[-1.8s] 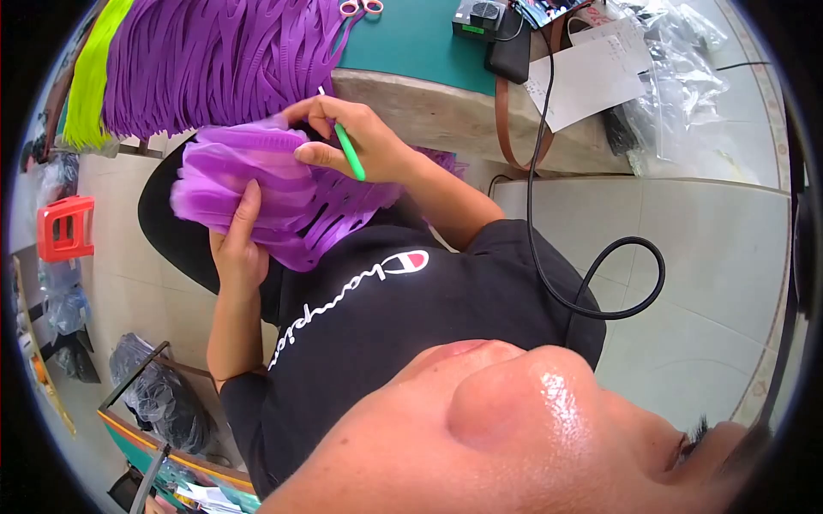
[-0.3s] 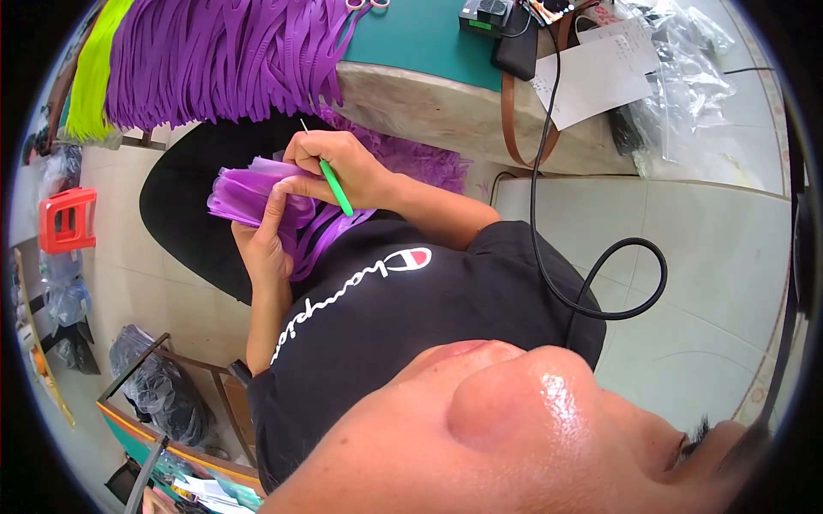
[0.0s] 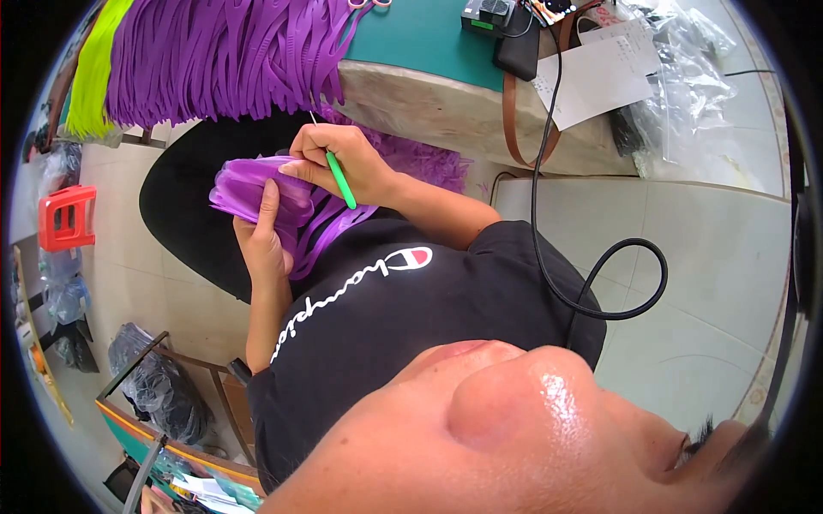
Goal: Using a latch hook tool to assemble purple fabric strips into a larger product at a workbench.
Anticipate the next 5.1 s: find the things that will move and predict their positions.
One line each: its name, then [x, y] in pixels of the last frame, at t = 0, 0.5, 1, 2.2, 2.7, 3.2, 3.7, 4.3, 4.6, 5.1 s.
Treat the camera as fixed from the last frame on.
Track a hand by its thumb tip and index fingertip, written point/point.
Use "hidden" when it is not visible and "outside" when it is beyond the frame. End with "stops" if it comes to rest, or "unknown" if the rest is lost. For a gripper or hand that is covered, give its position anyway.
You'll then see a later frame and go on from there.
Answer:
green-handled hook tool: [337, 172] [338, 171] [337, 170] [343, 133] [346, 132] [388, 109] [349, 85] [341, 189] [322, 181] [336, 157]
bundle of purple strips: [274, 200] [276, 197] [276, 197] [275, 195] [274, 188] [301, 187] [290, 192] [266, 195] [266, 187] [285, 197]
left hand: [272, 182]/[267, 167] [294, 182]/[284, 166] [289, 180]/[285, 164] [277, 175]/[278, 169] [281, 175]/[279, 167] [300, 184]/[296, 189] [275, 179]/[275, 172] [259, 171]/[263, 168] [267, 171]/[271, 170] [286, 173]/[261, 147]
right hand: [289, 172]/[328, 157] [290, 169]/[329, 156] [288, 167]/[327, 156] [309, 147]/[313, 143] [311, 149]/[313, 144] [347, 81]/[347, 79] [309, 108]/[315, 104] [298, 184]/[299, 173] [306, 178]/[300, 174] [290, 172]/[315, 156]

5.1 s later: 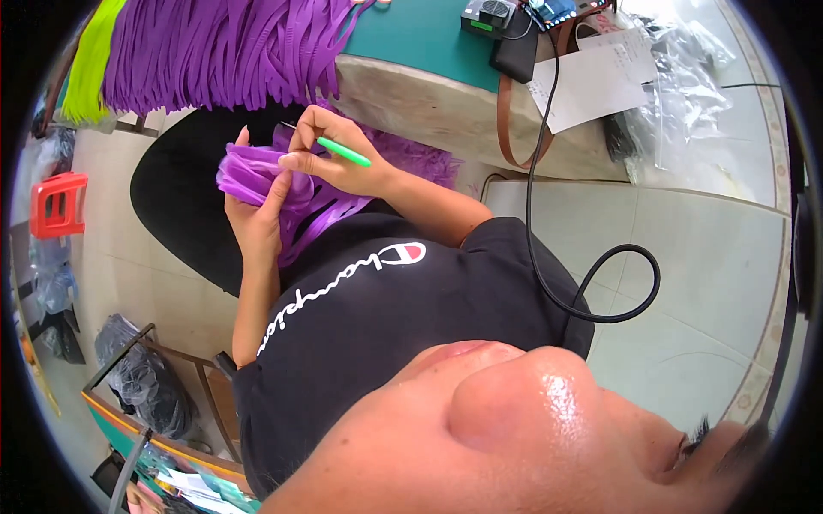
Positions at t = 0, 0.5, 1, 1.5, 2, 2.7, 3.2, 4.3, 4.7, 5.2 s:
green-handled hook tool: [334, 148] [509, 104] [451, 93] [355, 150] [376, 105] [349, 189] [348, 188] [328, 139] [344, 131] [506, 85]
bundle of purple strips: [280, 188] [294, 188] [292, 184] [271, 187] [283, 173] [270, 183] [268, 183] [276, 178] [288, 171] [261, 188]
left hand: [282, 163]/[257, 136] [234, 166]/[205, 150] [252, 180]/[215, 153] [273, 172]/[232, 140] [296, 184]/[277, 148] [257, 152]/[261, 155] [259, 152]/[263, 155] [270, 153]/[274, 153] [290, 163]/[268, 141] [209, 171]/[206, 165]
right hand: [287, 161]/[313, 146] [505, 88]/[500, 92] [453, 67]/[409, 85] [315, 129]/[318, 172] [335, 81]/[333, 108] [297, 186]/[313, 178] [296, 183]/[315, 175] [291, 153]/[283, 148] [304, 147]/[307, 149] [479, 77]/[478, 80]

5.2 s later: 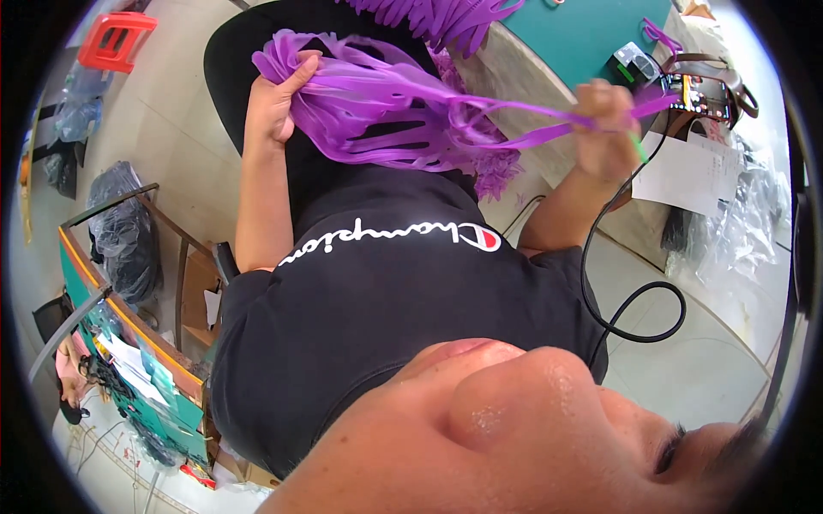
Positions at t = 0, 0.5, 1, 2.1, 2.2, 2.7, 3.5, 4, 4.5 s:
green-handled hook tool: [637, 145] [615, 117] [505, 113] [459, 157] [455, 156] [452, 159] [460, 92] [490, 107] [495, 112]
bundle of purple strips: [366, 103] [387, 109] [380, 103] [380, 106] [378, 107] [379, 108] [388, 113] [400, 110] [381, 102]
left hand: [308, 61]/[306, 53] [337, 62]/[373, 67] [397, 91]/[395, 75] [393, 74]/[395, 78] [394, 79]/[392, 74] [397, 80]/[395, 76] [401, 79]/[403, 82] [399, 92]/[395, 68] [308, 66]/[324, 56]
right hand: [620, 125]/[615, 126] [605, 79]/[576, 91] [488, 67]/[459, 119] [416, 121]/[431, 125] [411, 120]/[429, 124] [408, 121]/[428, 126] [431, 74]/[407, 84] [439, 98]/[437, 114] [704, 150]/[691, 147]

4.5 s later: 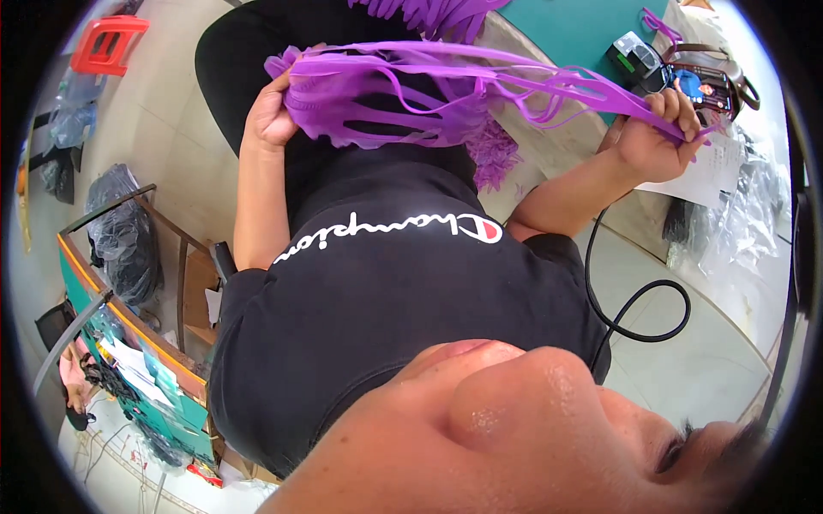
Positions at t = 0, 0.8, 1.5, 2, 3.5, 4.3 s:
green-handled hook tool: [491, 105] [500, 113] [490, 136] [516, 120] [452, 97] [642, 156]
bundle of purple strips: [373, 98] [397, 107] [384, 107] [392, 105] [389, 103] [430, 111]
left hand: [299, 63]/[315, 52] [392, 89]/[400, 78] [401, 97]/[403, 80] [400, 100]/[398, 93] [399, 93]/[390, 75] [375, 95]/[374, 86]
right hand: [708, 145]/[694, 141] [462, 61]/[451, 98] [458, 95]/[448, 136] [479, 74]/[463, 87] [396, 96]/[395, 99] [629, 108]/[607, 116]

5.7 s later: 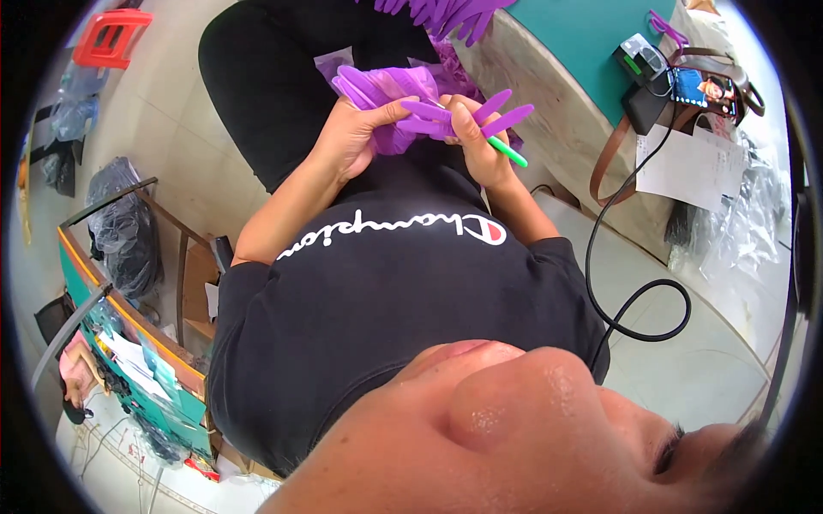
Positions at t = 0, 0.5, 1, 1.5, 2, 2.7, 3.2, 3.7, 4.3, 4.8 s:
green-handled hook tool: [496, 144] [495, 147] [483, 152] [603, 69] [470, 160] [528, 97] [472, 117] [652, 173] [529, 117] [501, 135]
bundle of purple strips: [396, 103] [391, 97] [389, 95] [411, 120] [384, 100] [396, 103] [398, 92] [447, 114] [401, 100] [391, 106]
left hand: [411, 99]/[412, 84] [410, 103]/[407, 80] [411, 107]/[410, 75] [408, 127]/[411, 117] [396, 74]/[395, 79] [396, 75]/[397, 76] [401, 95]/[394, 70] [364, 66]/[386, 71] [390, 81]/[398, 67] [402, 94]/[408, 80]
right hand: [456, 110]/[433, 122] [457, 112]/[449, 137] [437, 117]/[440, 138] [581, 50]/[564, 64] [406, 129]/[433, 128] [486, 65]/[463, 89] [416, 98]/[419, 111] [679, 131]/[647, 132] [500, 64]/[480, 97] [474, 95]/[461, 135]

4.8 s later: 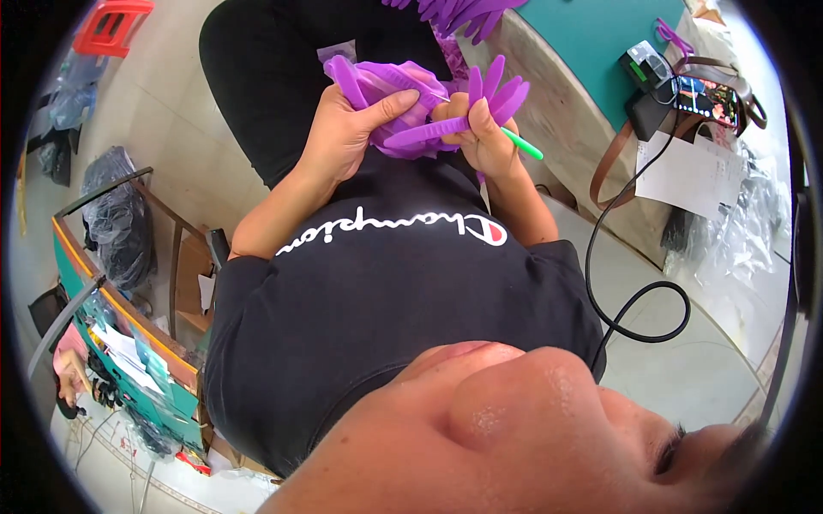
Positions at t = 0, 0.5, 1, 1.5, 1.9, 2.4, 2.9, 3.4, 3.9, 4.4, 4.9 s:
green-handled hook tool: [511, 137] [503, 135] [550, 147] [474, 172] [536, 87] [544, 128] [575, 117] [551, 120] [518, 147] [512, 142] [575, 98]
bundle of purple strips: [401, 103] [404, 105] [398, 108] [394, 100] [404, 109] [418, 111] [432, 113] [433, 109] [409, 96] [405, 94] [432, 116]
left hand: [413, 92]/[419, 78] [411, 100]/[416, 83] [390, 69]/[393, 71] [408, 82]/[406, 86] [401, 78]/[401, 79] [404, 88]/[394, 73] [393, 90]/[414, 81] [386, 77]/[399, 72] [421, 99]/[424, 85] [420, 98]/[425, 86] [427, 129]/[437, 120]
right hand: [486, 97]/[469, 135] [462, 83]/[450, 119] [495, 140]/[495, 143] [412, 144]/[417, 132] [503, 51]/[486, 84] [505, 80]/[485, 77] [557, 59]/[531, 83] [538, 60]/[514, 87] [471, 112]/[475, 140] [461, 111]/[457, 136] [540, 45]/[522, 49]

